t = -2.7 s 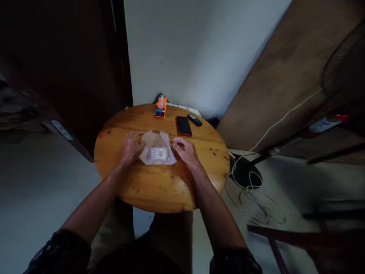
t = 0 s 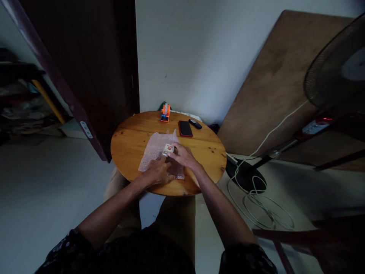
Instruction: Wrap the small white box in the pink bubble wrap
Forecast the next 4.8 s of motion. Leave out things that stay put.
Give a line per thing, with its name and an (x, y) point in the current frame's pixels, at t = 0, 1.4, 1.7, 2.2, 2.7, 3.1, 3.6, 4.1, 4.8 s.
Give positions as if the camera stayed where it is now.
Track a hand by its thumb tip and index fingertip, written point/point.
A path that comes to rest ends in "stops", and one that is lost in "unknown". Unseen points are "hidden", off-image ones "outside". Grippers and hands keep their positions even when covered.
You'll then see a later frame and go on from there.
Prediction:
small white box with red logo: (168, 150) (199, 152) (199, 152) (196, 153) (168, 146) (171, 148) (167, 151) stops
left hand: (174, 176)/(173, 164) (165, 164)/(162, 156) (169, 164)/(169, 153) (174, 173)/(176, 160) unknown
right hand: (169, 153)/(169, 146) (174, 151)/(174, 148) (176, 149)/(174, 146) (194, 153)/(196, 148) (168, 149)/(168, 142) (168, 152)/(171, 142) (167, 157)/(167, 144) (168, 157)/(166, 145) (170, 155)/(168, 143)

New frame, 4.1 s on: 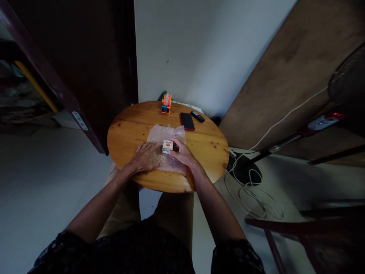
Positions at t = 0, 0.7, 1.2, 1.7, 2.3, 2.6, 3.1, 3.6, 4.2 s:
pink bubble wrap sheet: (165, 148) (166, 148) (168, 140) (169, 140) (169, 142) (169, 141) (168, 141) (166, 140) (165, 139)
left hand: (159, 162)/(160, 144) (156, 162)/(158, 165) (161, 140)/(161, 141) (166, 143)/(161, 143) (165, 143)/(160, 144) (164, 143)/(160, 143) (165, 143)/(165, 140) (155, 142)/(157, 137) (152, 145)/(147, 142)
right hand: (169, 152)/(167, 139) (171, 149)/(169, 137) (174, 148)/(175, 138) (175, 144)/(176, 147) (174, 145)/(177, 148) (174, 145)/(176, 147) (174, 144)/(170, 142) (168, 148)/(163, 145) (164, 149)/(161, 146)

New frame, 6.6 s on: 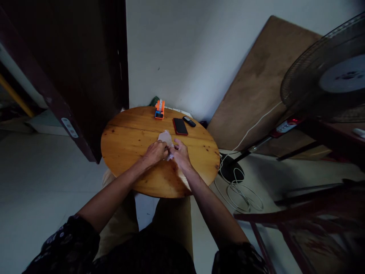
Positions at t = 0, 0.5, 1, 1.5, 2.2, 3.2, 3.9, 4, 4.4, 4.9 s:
pink bubble wrap sheet: (167, 145) (165, 146) (164, 146) (165, 147) (165, 147) (165, 151) (163, 157) (163, 156) stops
left hand: (166, 150)/(167, 149) (164, 151)/(166, 140) (166, 149)/(162, 147) (164, 152)/(166, 144) (164, 153)/(167, 148) (164, 152)/(161, 140) (161, 159)/(166, 149) (162, 158)/(166, 149) (165, 151)/(162, 156) (166, 153)/(164, 147)
right hand: (166, 145)/(170, 138) (169, 151)/(165, 142) unknown

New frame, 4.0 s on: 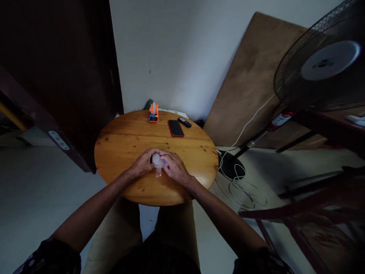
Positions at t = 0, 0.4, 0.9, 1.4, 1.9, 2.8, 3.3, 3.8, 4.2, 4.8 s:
left hand: (158, 164)/(161, 154) (160, 157)/(157, 162) (162, 158)/(160, 152) (160, 155)/(159, 151) (156, 156)/(155, 145) (156, 155)/(156, 152) (156, 155)/(156, 152) (157, 155)/(156, 150) (158, 155)/(155, 144) (143, 148)/(142, 146)
right hand: (165, 166)/(158, 161) (160, 157)/(159, 157) (160, 148)/(160, 149) (159, 148)/(157, 151) (159, 150)/(155, 150) (159, 161)/(155, 155) (160, 163)/(155, 156) (161, 163)/(158, 155) (159, 164)/(157, 154) (172, 155)/(170, 148)

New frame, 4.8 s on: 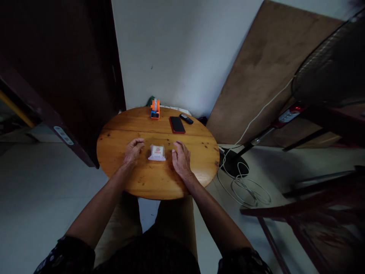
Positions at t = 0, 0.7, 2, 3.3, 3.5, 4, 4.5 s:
right hand: (174, 151)/(172, 143) (173, 150)/(171, 144) (173, 148)/(170, 144) (174, 149)/(171, 145) (174, 150)/(171, 145) (173, 150)/(170, 146) (166, 150)/(162, 145)

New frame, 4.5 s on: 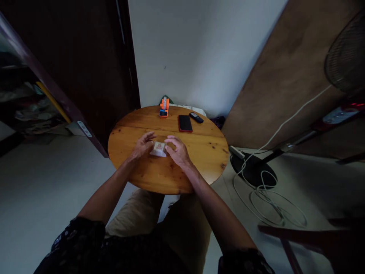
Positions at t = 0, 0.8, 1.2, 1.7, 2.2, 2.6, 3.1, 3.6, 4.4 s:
small white box with red logo: (159, 149) (160, 149) (161, 150) (158, 153) (156, 156) (157, 153) (162, 148) (163, 144) (163, 142)
pink bubble wrap sheet: (159, 149) (160, 149) (161, 147) (162, 149) (157, 148) (161, 142) (164, 140) stops
left hand: (154, 142)/(154, 134) (157, 146)/(157, 139) (162, 150)/(157, 134) (160, 141)/(162, 142) (153, 137)/(157, 132) (147, 135)/(151, 131) (164, 141)/(158, 131) (149, 137)/(149, 127) (157, 151)/(160, 152)
right hand: (167, 146)/(164, 142) (162, 141)/(159, 143) (163, 129)/(161, 131) (172, 126)/(171, 129) (158, 140)/(163, 143) (170, 134)/(171, 139) (174, 131)/(174, 136) (183, 134)/(180, 133) (181, 135)/(180, 133)

